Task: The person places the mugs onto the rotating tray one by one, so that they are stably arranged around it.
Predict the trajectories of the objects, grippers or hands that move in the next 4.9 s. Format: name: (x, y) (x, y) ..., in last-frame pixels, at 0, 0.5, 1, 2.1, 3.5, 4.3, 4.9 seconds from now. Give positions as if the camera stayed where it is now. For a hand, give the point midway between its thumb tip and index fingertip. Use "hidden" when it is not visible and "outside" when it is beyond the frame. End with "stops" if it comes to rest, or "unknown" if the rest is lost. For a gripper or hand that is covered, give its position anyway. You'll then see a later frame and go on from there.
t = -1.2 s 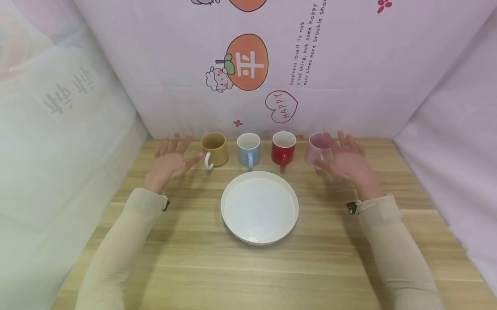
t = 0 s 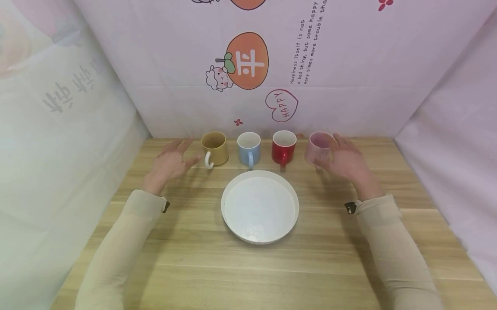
left hand: (201, 145) (202, 146) (201, 150) (204, 156) (212, 166) (216, 174) (217, 178)
right hand: (322, 148) (319, 146) (320, 145) (317, 149) (312, 151) (310, 152) (307, 152)

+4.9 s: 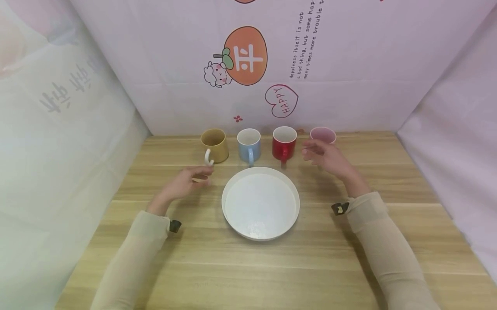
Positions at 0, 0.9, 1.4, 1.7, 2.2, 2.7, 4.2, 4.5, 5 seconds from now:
left hand: (217, 176) (222, 183) (224, 186) (225, 187) (227, 189) (228, 190) stops
right hand: (308, 148) (306, 149) (304, 150) (303, 151) (300, 151) (296, 150) (291, 152) stops

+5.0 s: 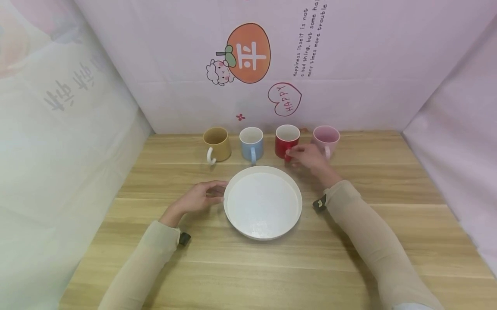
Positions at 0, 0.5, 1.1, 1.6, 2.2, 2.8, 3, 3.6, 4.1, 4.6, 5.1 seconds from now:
red mug with white interior: (287, 142) (287, 142) (286, 142) (286, 142) (286, 140) (287, 141) (286, 142) (280, 149) (270, 156) (259, 165) (250, 172)
right hand: (292, 153) (292, 152) (291, 154) (290, 154) (291, 151) (293, 154) (292, 157) (287, 165) (280, 174) (271, 183) (263, 191)

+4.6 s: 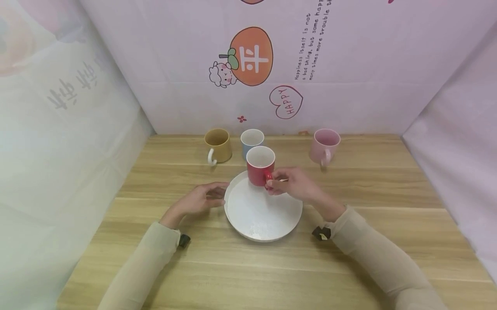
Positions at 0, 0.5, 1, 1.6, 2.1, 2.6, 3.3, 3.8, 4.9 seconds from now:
red mug with white interior: (261, 166) (251, 174) (247, 178) (246, 180) (247, 179) (247, 179) (247, 179) (246, 180) (244, 183)
right hand: (272, 185) (264, 192) (261, 196) (260, 199) (260, 196) (265, 191) (268, 184) (268, 182) (275, 171)

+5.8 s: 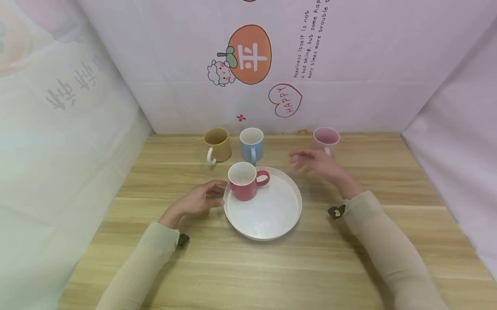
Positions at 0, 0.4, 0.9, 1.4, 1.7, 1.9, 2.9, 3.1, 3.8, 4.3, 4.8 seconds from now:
pink mug: (325, 145) (325, 145) (325, 145) (325, 145) (325, 145) (325, 145) (325, 145) (324, 145) (324, 145) (320, 144) (313, 147)
right hand: (297, 157) (306, 154) (314, 153) (326, 148) (330, 147) (334, 147) (331, 154) (330, 154) (329, 156) (328, 155) (323, 158)

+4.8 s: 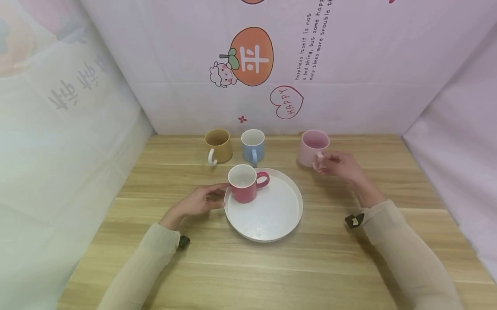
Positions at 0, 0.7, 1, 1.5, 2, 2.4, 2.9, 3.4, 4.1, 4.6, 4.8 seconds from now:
pink mug: (314, 149) (303, 155) (299, 158) (292, 167) (287, 173) (285, 176) (282, 176) (275, 179) stops
right hand: (324, 160) (317, 171) (313, 175) (310, 183) (307, 190) (306, 194) (302, 194) (297, 193) (295, 193) (295, 187) (296, 184)

